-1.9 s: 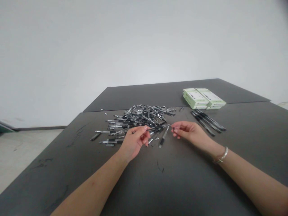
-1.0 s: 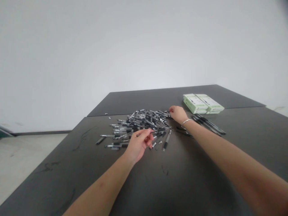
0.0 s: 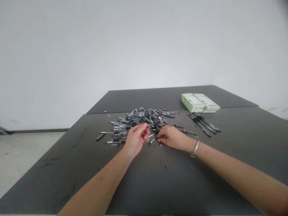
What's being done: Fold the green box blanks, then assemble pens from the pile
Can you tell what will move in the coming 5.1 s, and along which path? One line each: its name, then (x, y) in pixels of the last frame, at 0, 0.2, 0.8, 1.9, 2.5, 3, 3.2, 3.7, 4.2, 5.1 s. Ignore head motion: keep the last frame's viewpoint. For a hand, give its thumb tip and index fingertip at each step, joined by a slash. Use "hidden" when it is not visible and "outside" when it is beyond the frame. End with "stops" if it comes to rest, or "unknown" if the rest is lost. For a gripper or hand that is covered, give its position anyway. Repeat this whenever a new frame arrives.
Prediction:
clear pen with black grip: (150, 125) (150, 125) (152, 126) (154, 129) (154, 129) (154, 132) (154, 132) (155, 132) (155, 132) (156, 134)
small silver pen tip: (158, 140) (157, 137) (168, 130) (172, 127) (173, 126) (170, 130) (170, 130) (171, 130) (171, 130) (171, 139)
left hand: (148, 124)/(151, 127) (148, 124)/(151, 127) (149, 125)/(152, 128) (152, 128)/(155, 131) (152, 128)/(154, 130) (154, 131)/(157, 132) (155, 132)/(157, 133) (155, 132)/(157, 132) (156, 132)/(157, 132) (157, 134)/(156, 133)
right hand: (159, 140)/(158, 140) (159, 139)/(159, 140) (168, 131)/(168, 132) (172, 129)/(170, 126) (173, 129)/(171, 126) (171, 131)/(169, 131) (170, 130)/(171, 135) (171, 133)/(170, 131) (170, 132)/(169, 132) (170, 125)/(166, 124)

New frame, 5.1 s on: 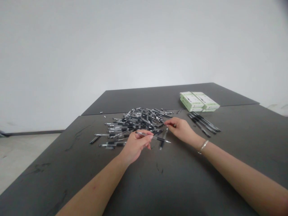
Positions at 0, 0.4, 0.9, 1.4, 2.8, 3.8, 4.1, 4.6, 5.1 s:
clear pen with black grip: (153, 137) (140, 138) (132, 144) (140, 146) (140, 127) (147, 128) (153, 125) (159, 124) (198, 125)
small silver pen tip: (169, 142) (162, 147) (147, 163) (141, 164) hidden hidden hidden hidden hidden
clear pen cap with black clip: (162, 125) (159, 125) (162, 125) (161, 127) (159, 131) (161, 132) (167, 125) (170, 117) (190, 116)
left hand: (154, 137)/(153, 135) (146, 128)/(149, 133) (148, 130)/(151, 140) (156, 138)/(155, 149) (139, 125)/(141, 127) (144, 127)/(146, 129) (144, 128)/(147, 127) (154, 134)/(154, 133) (152, 135)/(152, 133)
right hand: (168, 126)/(164, 125) (162, 126)/(160, 127) (161, 126)/(160, 126) (165, 127)/(160, 126) (162, 132)/(159, 132) (159, 134)/(158, 133) (164, 126)/(164, 125) (161, 128)/(157, 127) (191, 118)/(194, 121)

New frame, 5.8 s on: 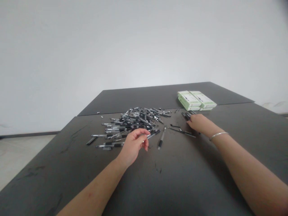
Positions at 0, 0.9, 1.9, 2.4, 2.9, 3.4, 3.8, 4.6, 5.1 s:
clear pen barrel with black grip: (162, 138) (162, 138) (162, 138) (156, 140) (156, 132) (147, 129) (140, 127) (137, 128) (137, 128)
thin ink refill: (181, 132) (179, 131) (175, 136) (172, 136) (173, 131) (169, 125) (169, 121) (169, 120) (169, 119)
left hand: (149, 136)/(150, 135) (146, 135)/(147, 132) (148, 137)/(150, 136) (152, 136)/(155, 138) (154, 138)/(156, 139) (152, 135)/(152, 136) (144, 130)/(144, 129) (142, 129)/(141, 126) (142, 128)/(141, 126)
right hand: (188, 122)/(192, 123) (178, 130)/(178, 131) (168, 137)/(164, 135) (167, 138)/(164, 138) (166, 124)/(164, 126) (170, 118)/(170, 121) (176, 116)/(174, 117) stops

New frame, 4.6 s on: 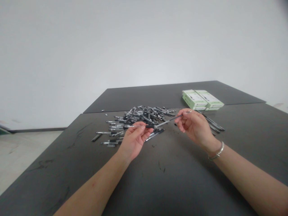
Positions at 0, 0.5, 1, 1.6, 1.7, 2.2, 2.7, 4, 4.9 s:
right hand: (183, 115)/(180, 115) (181, 115)/(178, 115) (182, 115)/(179, 115) (183, 115)/(180, 115) (183, 115)/(181, 115) (182, 116)/(180, 116) (184, 115)/(181, 115) (180, 115)/(177, 117) (176, 118)/(164, 124)

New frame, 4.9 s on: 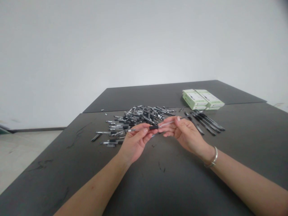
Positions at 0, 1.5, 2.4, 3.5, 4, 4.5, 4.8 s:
clear pen barrel with black grip: (145, 130) (147, 130) (146, 128) (148, 131) (146, 133) (151, 136) (152, 137)
thin ink refill: (176, 120) (177, 124) (176, 124) (177, 124) (180, 125) (179, 121) (186, 112)
left hand: (149, 130)/(149, 126) (151, 133)/(152, 127) (148, 129)/(149, 125) (151, 133)/(151, 128) (150, 132)/(157, 130) (158, 138)/(163, 132) (158, 139)/(163, 131)
right hand: (176, 117)/(164, 124) (166, 126)/(156, 126) (178, 114)/(173, 123) (174, 117)/(166, 124) (165, 128)/(163, 128) (171, 124)/(165, 123) (181, 113)/(175, 118)

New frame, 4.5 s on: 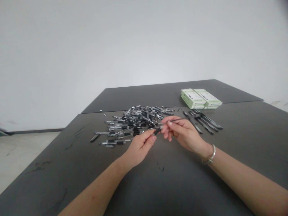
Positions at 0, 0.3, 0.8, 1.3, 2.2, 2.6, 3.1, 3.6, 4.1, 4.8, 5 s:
thin ink refill: (176, 121) (183, 111) (180, 115) (179, 116) (180, 116) (178, 116) (171, 120) (163, 124) (159, 128) hidden hidden
left hand: (156, 138)/(161, 132) (156, 139)/(162, 130) (157, 139)/(162, 131) (157, 139)/(162, 132) (156, 139)/(160, 130) (157, 140)/(161, 131) (158, 139)/(161, 135) (156, 137)/(159, 137) (156, 137)/(158, 138) (156, 138)/(158, 134) (156, 138)/(158, 135)
right hand: (169, 124)/(163, 123) (179, 113)/(173, 117) (175, 117)/(169, 123) (169, 122)/(165, 127) (173, 120)/(168, 126) (170, 122)/(168, 127) (162, 128)/(159, 130) (169, 122)/(164, 116) (172, 120)/(165, 118) (183, 128)/(183, 129) (184, 129)/(182, 130)

